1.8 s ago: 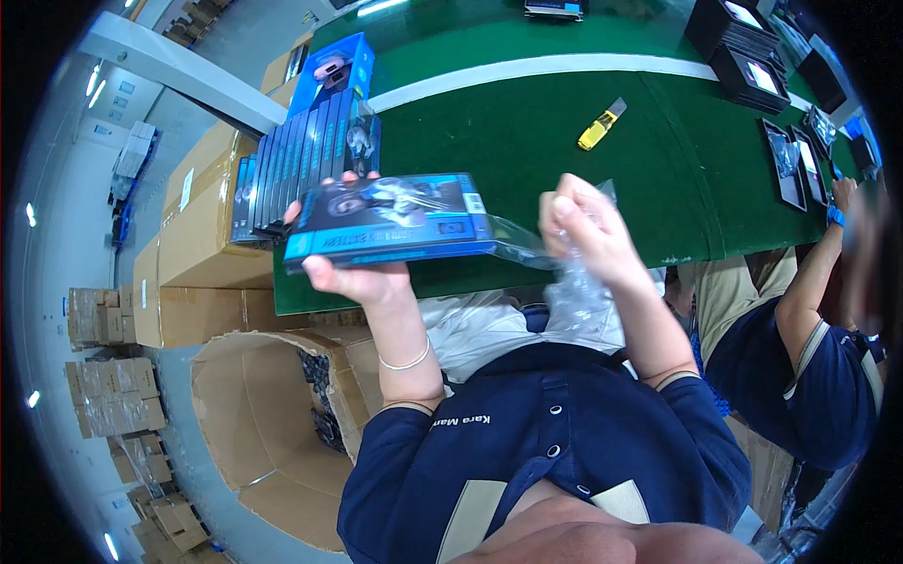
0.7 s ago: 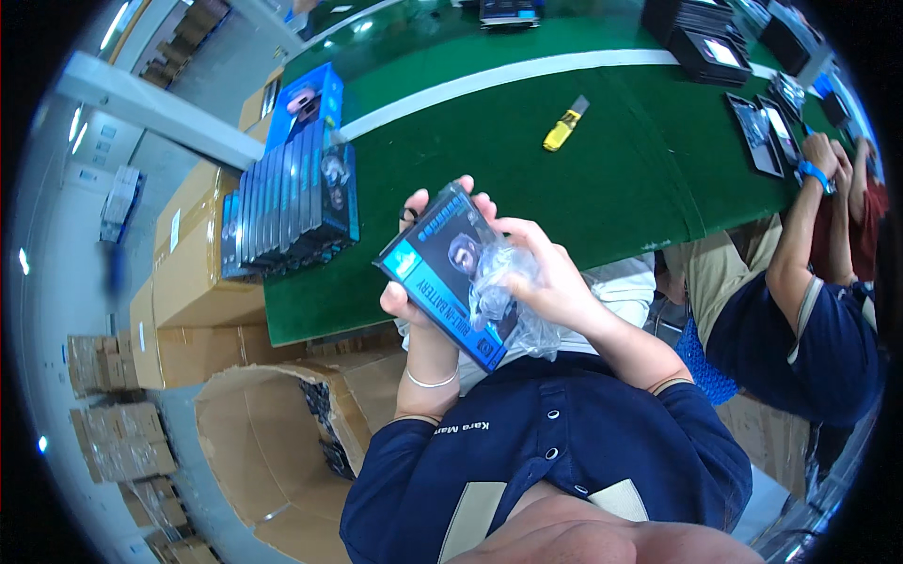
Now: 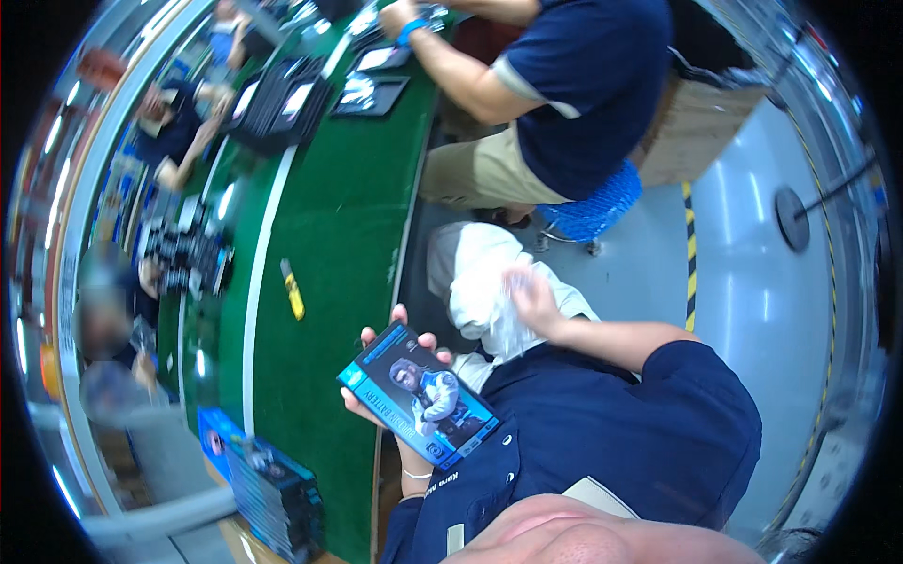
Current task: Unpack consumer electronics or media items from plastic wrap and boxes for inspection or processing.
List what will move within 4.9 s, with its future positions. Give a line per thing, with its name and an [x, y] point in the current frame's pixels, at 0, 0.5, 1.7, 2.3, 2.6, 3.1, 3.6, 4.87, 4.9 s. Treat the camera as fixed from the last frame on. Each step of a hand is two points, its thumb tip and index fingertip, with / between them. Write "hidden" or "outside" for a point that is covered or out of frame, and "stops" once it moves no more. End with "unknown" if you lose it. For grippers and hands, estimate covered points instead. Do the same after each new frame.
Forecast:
blue and black battery box: [419, 395] [433, 385] [474, 273] [445, 351] [339, 456] [266, 399] [279, 398] stops
clear plastic wrap: [511, 310] [533, 376] hidden hidden hidden hidden hidden hidden hidden
left hand: [339, 395]/[360, 331] [354, 359]/[394, 304] [397, 244]/[425, 205] [374, 340]/[406, 280] [305, 489]/[279, 410] [305, 372]/[225, 359] [332, 364]/[235, 362] [321, 373]/[237, 365] [321, 371]/[239, 363]
right hand: [510, 292]/[495, 282] [564, 402]/[549, 394] [694, 55]/[690, 52] [502, 269]/[499, 251] [516, 293]/[527, 284] [249, 351]/[265, 342] [282, 371]/[291, 352] [275, 361]/[269, 366] [276, 359]/[270, 366]

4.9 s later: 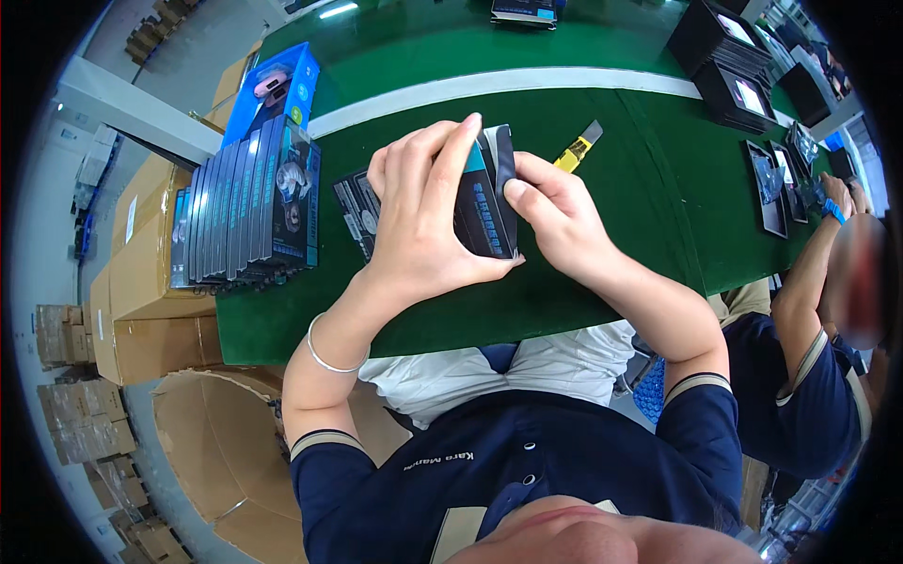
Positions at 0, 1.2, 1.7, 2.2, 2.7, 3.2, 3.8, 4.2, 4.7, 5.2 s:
blue and black battery box: [432, 200] [433, 224] [464, 222] [469, 227] [440, 233] [437, 265] [211, 432] hidden hidden hidden
black plastic tray with bagged parts: hidden hidden hidden hidden [618, 227] [731, 180] [736, 188] stops
yellow utility knife: [576, 149] [576, 149] [576, 149] [576, 149] [576, 149] [576, 149] [576, 149] [576, 149] [576, 149] [551, 173]
blue and black battery box: [296, 193] [296, 193] [296, 193] [296, 193] [296, 193] [296, 193] [296, 193] [296, 193] [366, 184] [399, 196]
left hand: [501, 247]/[486, 129] [494, 278]/[511, 185] [485, 303]/[480, 189] [506, 297]/[502, 193] [493, 288]/[508, 178] [488, 320]/[498, 241] [244, 412]/[197, 430] [306, 318]/[266, 295] [384, 257]/[395, 222] [398, 266]/[448, 186]
right hand: [504, 183]/[478, 166] [532, 220]/[525, 207] [543, 298]/[536, 236] [528, 244]/[503, 228] [695, 254]/[693, 245] [737, 230]/[740, 224] [571, 276]/[556, 249] [566, 273]/[553, 248] [564, 253]/[553, 236] [567, 168]/[551, 153]

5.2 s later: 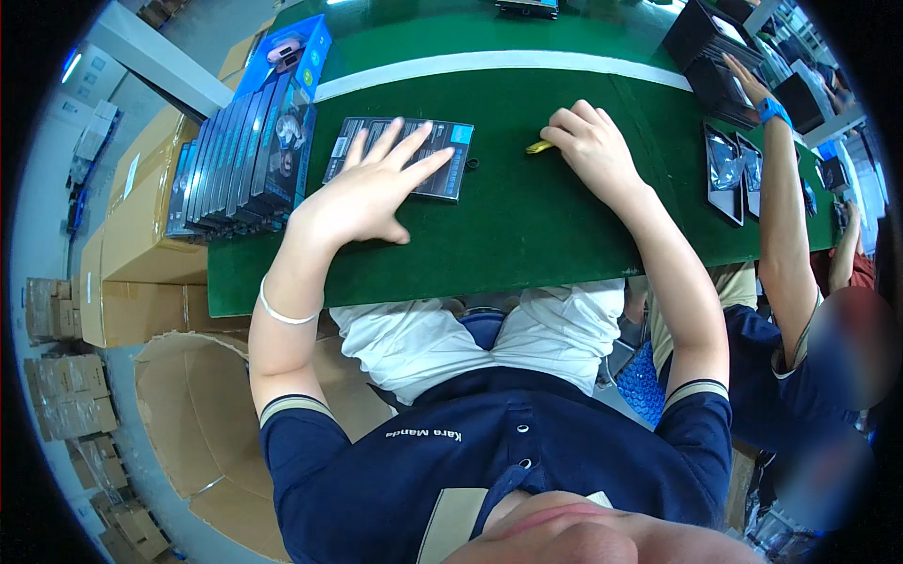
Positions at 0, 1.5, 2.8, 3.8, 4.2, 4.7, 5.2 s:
yellow utility knife: [545, 144] [579, 125] [578, 126] [577, 125] [575, 121] [577, 118] [584, 117]
blue and black battery box: [399, 158] [435, 151] stops
left hand: [392, 224]/[446, 149] [491, 205]/[483, 87] [493, 200]/[492, 87] [491, 199]/[492, 87] [491, 199]/[483, 81] unknown
right hand: [561, 142]/[546, 129] [573, 132]/[575, 96] [574, 131]/[573, 99] [575, 127]/[570, 99] [574, 123]/[568, 96] [584, 118]/[573, 94] [585, 120]/[578, 95]

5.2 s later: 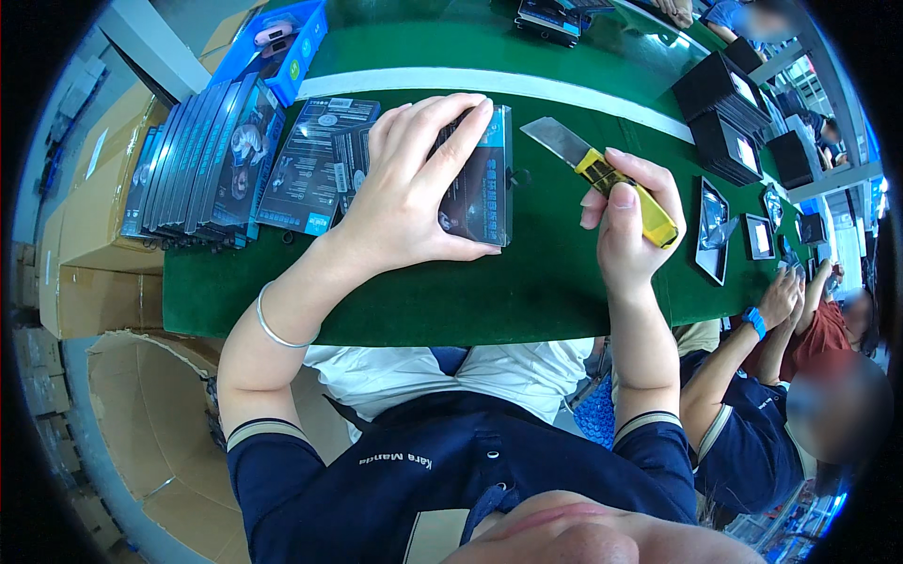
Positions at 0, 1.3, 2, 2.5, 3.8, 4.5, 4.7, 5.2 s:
yellow utility knife: [605, 179] [584, 273] [611, 218] [597, 199] [599, 201] [585, 177] [576, 176] [561, 192]
blue and black battery box: [430, 176] [452, 186] [443, 193] [443, 193] [441, 196] [437, 183] [433, 180] [430, 169]
left hand: [480, 241]/[497, 109] [483, 266]/[460, 103] [487, 266]/[501, 132] [488, 266]/[501, 127] [490, 266]/[503, 129] [487, 248]/[500, 125] [484, 245]/[491, 119] unknown
right hand: [609, 186]/[606, 155] [555, 317]/[571, 262] [605, 249]/[626, 191] [589, 215]/[602, 174] [587, 216]/[602, 176] [583, 170]/[578, 155] [563, 176]/[570, 157] [557, 184]/[550, 172]

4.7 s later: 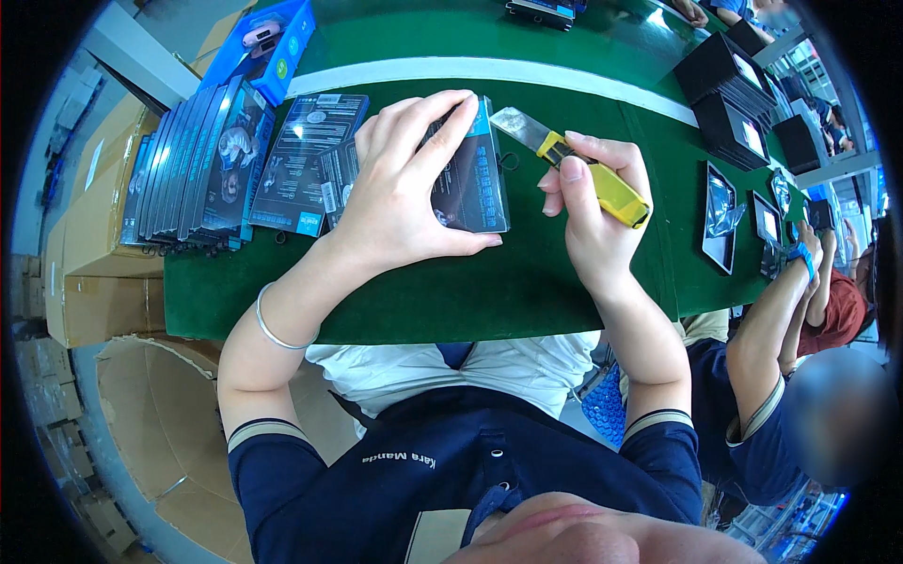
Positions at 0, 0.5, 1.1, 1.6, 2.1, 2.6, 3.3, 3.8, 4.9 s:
yellow utility knife: [573, 162] [557, 180] [593, 188] [544, 193] [537, 189] stops
blue and black battery box: [423, 172] [419, 161] [414, 147] [424, 157] [428, 175] [434, 177] [333, 176] [388, 235] [419, 205]
clear plastic wrap: hidden hidden hidden hidden [503, 209] [487, 196] [492, 124] [599, 111] [530, 207]
right hand: [558, 162]/[565, 142] [552, 170]/[545, 159] [606, 177]/[587, 172] [536, 198]/[546, 176] [494, 205]/[505, 229] [492, 203]/[501, 198] [564, 132]/[588, 97] [704, 95]/[682, 76] [482, 234]/[488, 194]

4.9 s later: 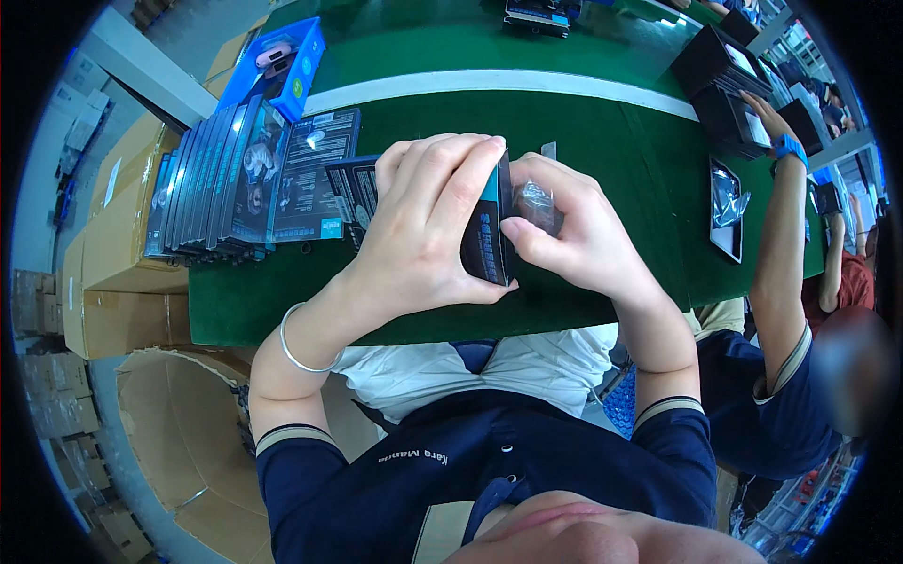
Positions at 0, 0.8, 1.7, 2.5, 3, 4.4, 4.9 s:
blue and black battery box: [435, 209] [439, 212] [453, 247] [446, 237] [450, 236] [449, 206] [392, 214]
clear plastic wrap: [538, 206] [540, 225] [525, 265] [529, 256] [523, 259] [551, 213] [567, 265]
left hand: [500, 271]/[506, 146] [480, 279]/[481, 130] [472, 317]/[505, 179] [476, 321]/[498, 164] [473, 313]/[503, 169] [490, 279]/[496, 130] [466, 260]/[479, 143]
right hand: [495, 232]/[498, 197] [519, 225]/[504, 202] [510, 263]/[496, 239] [495, 251]/[482, 221] [504, 258]/[485, 237] [514, 230]/[498, 219] [580, 245]/[572, 228]

